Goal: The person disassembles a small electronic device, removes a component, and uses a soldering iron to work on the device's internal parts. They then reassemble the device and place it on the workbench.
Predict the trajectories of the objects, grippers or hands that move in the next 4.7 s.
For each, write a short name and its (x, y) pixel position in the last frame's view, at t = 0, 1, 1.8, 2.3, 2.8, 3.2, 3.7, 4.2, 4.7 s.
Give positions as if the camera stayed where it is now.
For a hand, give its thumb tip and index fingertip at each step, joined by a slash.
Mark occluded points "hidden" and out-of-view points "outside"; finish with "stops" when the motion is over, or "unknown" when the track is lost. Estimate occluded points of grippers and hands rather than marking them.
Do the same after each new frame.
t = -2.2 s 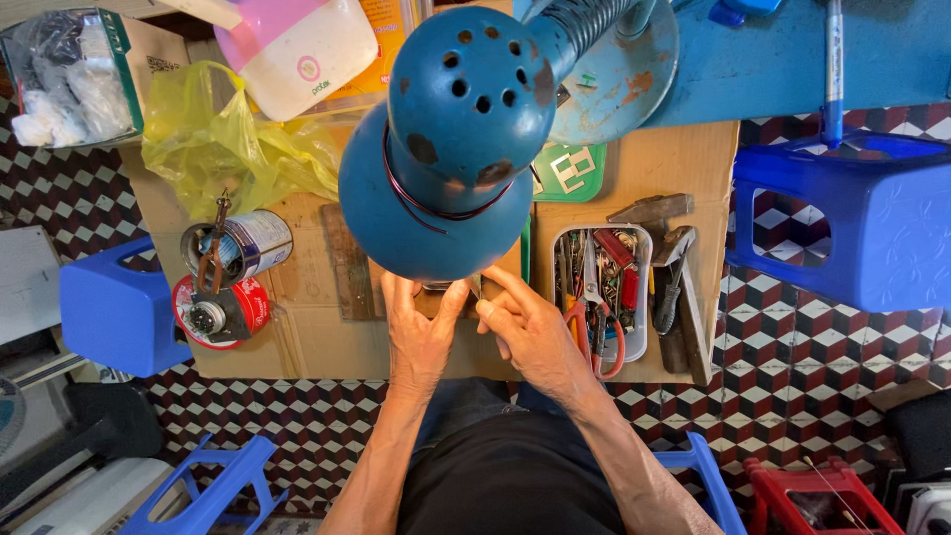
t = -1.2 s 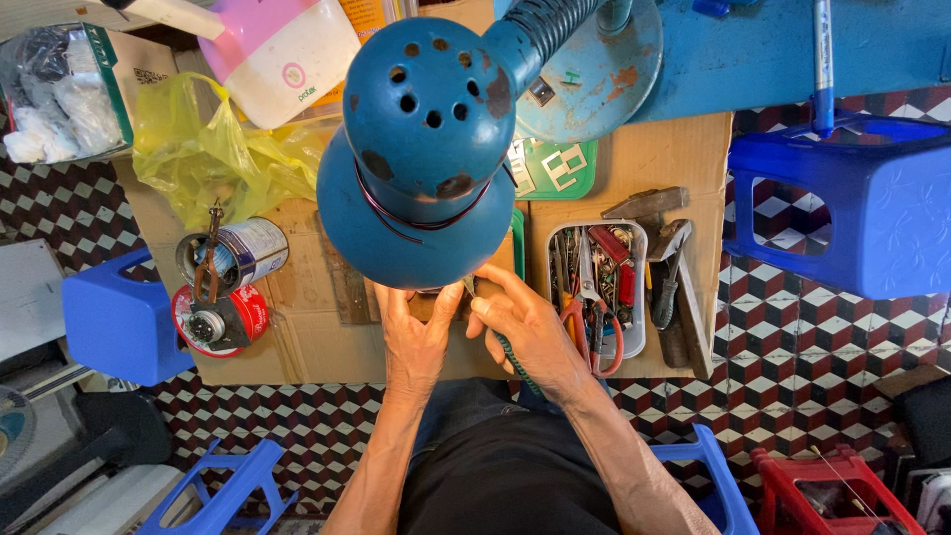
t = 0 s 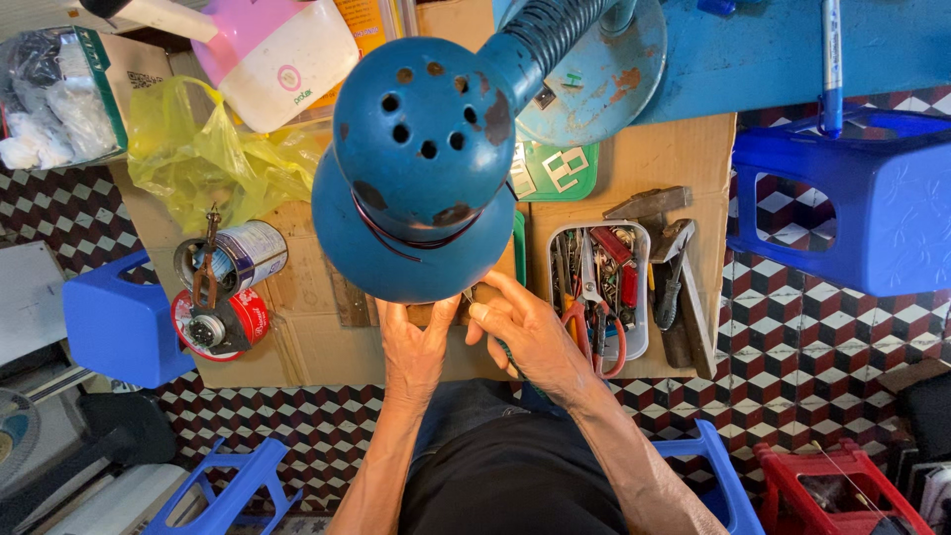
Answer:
green-handled utility knife: (502, 345) (518, 347) (509, 349) (517, 349) (517, 346) (519, 341) (522, 336) (505, 358) (506, 348)
left hand: (453, 292)/(436, 273) (455, 293)/(437, 274) (454, 292)/(443, 279) (454, 294)/(439, 278) (455, 293)/(443, 279) (456, 292)/(441, 278) (453, 289)/(417, 254) (427, 310)/(409, 271) (437, 299)/(428, 273)
right hand: (478, 308)/(466, 271) (483, 300)/(462, 274) (474, 302)/(465, 266) (479, 299)/(462, 265) (480, 297)/(463, 265) (475, 304)/(464, 265) (507, 285)/(496, 257) (476, 311)/(471, 266) (479, 305)/(473, 262)

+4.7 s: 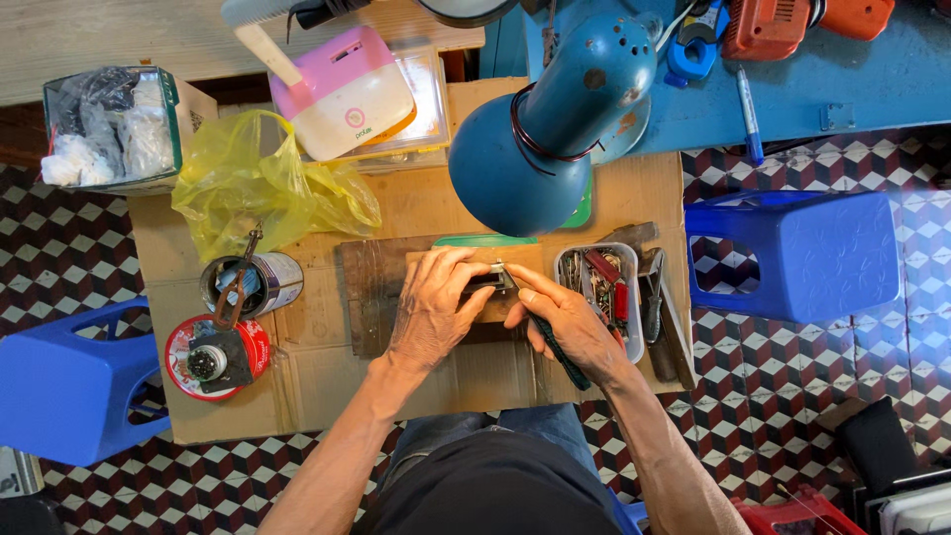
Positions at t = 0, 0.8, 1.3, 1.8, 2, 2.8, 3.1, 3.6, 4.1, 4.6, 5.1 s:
green-handled utility knife: (547, 333) (516, 291) (525, 345) (528, 348) (530, 350) (526, 345) (518, 341) (503, 294) (501, 294) (500, 294) (515, 337)
right hand: (527, 292)/(511, 266) (526, 293)/(510, 266) (518, 297)/(504, 272) (524, 300)/(506, 276) (526, 299)/(503, 278) (517, 299)/(501, 276) (509, 304)/(501, 277) (506, 302)/(511, 276) (510, 302)/(509, 275) stops

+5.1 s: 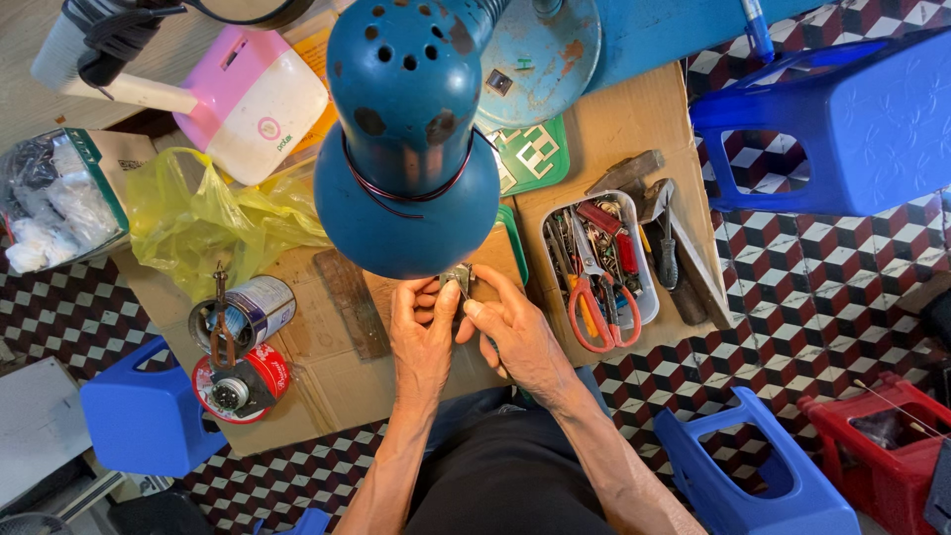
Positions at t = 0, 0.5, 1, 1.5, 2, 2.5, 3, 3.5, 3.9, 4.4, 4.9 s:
green-handled utility knife: (490, 345) (465, 294) (463, 293) (469, 298) (469, 298) (467, 295) (496, 331) (472, 296) (470, 299) (468, 295) (468, 287)

